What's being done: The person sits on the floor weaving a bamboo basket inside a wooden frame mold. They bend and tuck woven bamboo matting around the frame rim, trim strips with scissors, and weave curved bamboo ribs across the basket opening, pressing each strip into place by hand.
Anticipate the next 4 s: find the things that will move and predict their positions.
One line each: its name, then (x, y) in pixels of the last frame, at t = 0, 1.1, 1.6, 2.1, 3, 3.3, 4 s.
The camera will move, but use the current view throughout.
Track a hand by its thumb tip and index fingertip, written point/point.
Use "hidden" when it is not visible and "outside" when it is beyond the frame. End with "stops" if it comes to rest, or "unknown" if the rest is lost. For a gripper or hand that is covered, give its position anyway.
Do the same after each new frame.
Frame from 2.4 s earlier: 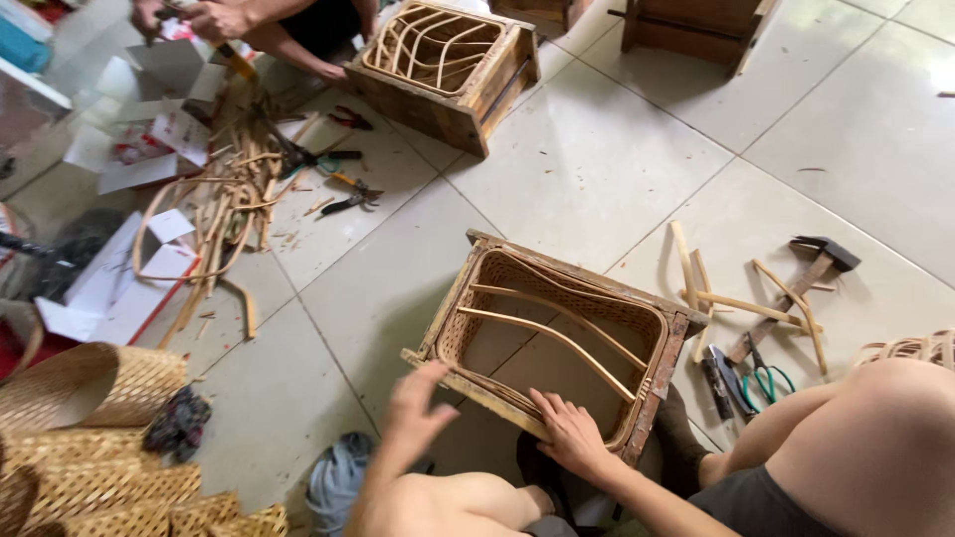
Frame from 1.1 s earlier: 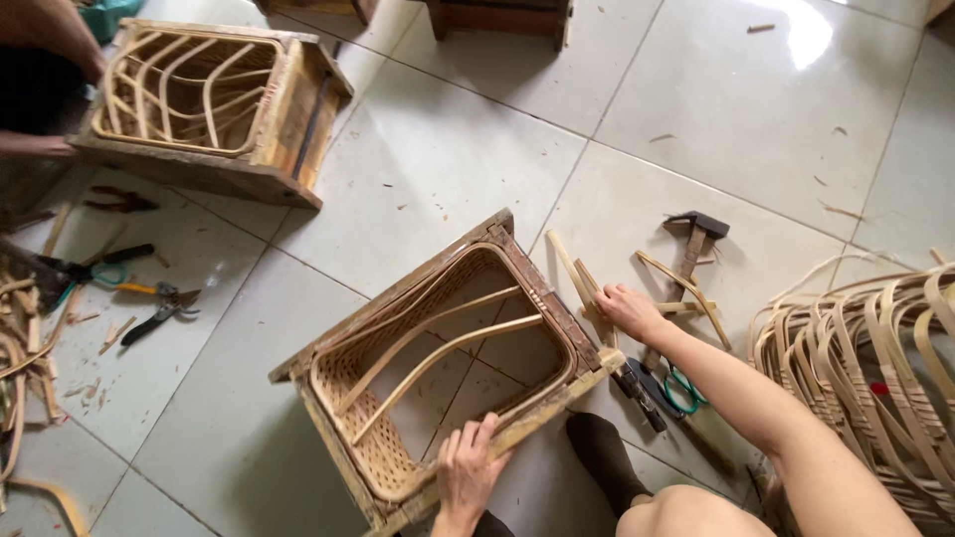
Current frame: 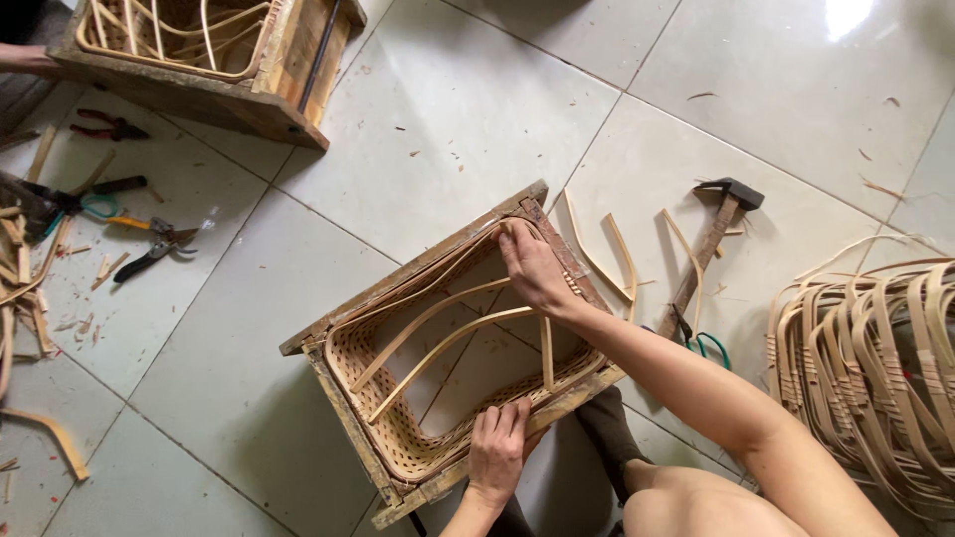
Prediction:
wooden mold with woven basket: (452, 355) (459, 352) (460, 351) (457, 350) (468, 354) (471, 350) (473, 345)
bent bamboo strip: (543, 316) (534, 310) (535, 312) (534, 313) (520, 301) stops
bent bamboo strip: (628, 264) (628, 264) (628, 264) (628, 264) (627, 278) (625, 208) (505, 337)
left hand: (541, 430)/(523, 396) (454, 274)/(447, 258) (453, 269)/(448, 260) (454, 265)/(447, 259) (524, 454)/(504, 421) (523, 449)/(506, 419) (529, 423)/(497, 408)
right hand: (503, 234)/(499, 240) (487, 255)/(496, 255) (493, 264)/(495, 258) (487, 262)/(489, 259) (602, 224)/(611, 210) (602, 160)/(603, 157) (470, 264)/(473, 272)

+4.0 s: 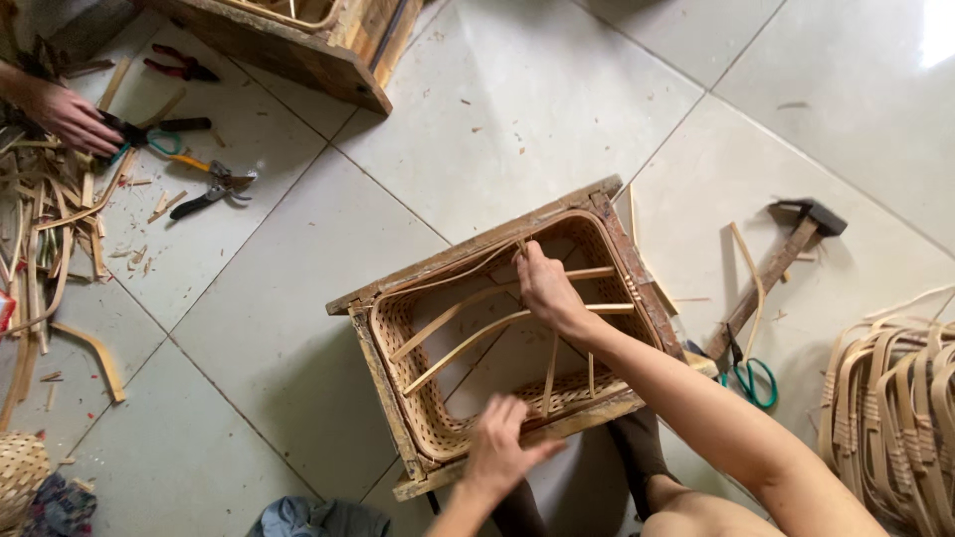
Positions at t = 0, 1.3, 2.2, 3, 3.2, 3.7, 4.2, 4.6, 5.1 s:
wooden mold with woven basket: (510, 337) (509, 332) (510, 330) (515, 333) (524, 328) (526, 323) (525, 322) (525, 326) (517, 331)
bent bamboo strip: (552, 336) (545, 334) (538, 318) (534, 331) stops
bent bamboo strip: (755, 277) (755, 277) (755, 277) (740, 259) (713, 183) (524, 341) (527, 337) (526, 346) (518, 356)
left hand: (556, 425)/(526, 405) (472, 261)/(472, 255) (437, 274)/(435, 271) (532, 460)/(511, 428) (527, 453)/(513, 424) (530, 442)/(511, 420) (465, 286)/(451, 266) (455, 264)/(451, 257) (445, 269)/(445, 263)
right hand: (519, 255)/(520, 263) (509, 276)/(511, 273) (456, 260)/(448, 239) (715, 211)/(715, 202) (695, 150)/(687, 138) (492, 249)/(499, 254) (489, 264)/(494, 262) (490, 279)/(493, 272) (469, 277)/(472, 269)

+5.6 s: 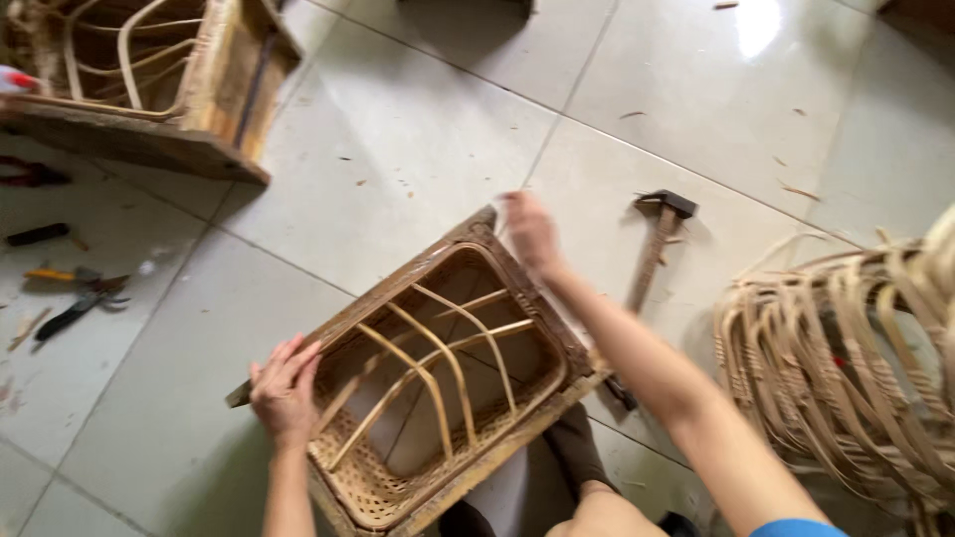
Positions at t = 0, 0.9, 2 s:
wooden mold with woven basket: (433, 380) (450, 348) (449, 349)
bent bamboo strip: (519, 246) (393, 373) (407, 358)
left hand: (315, 355)/(312, 343) (336, 325)/(333, 317) (313, 353)/(297, 342)
right hand: (495, 213)/(490, 213) (371, 287)/(369, 295) (431, 314)/(410, 293)

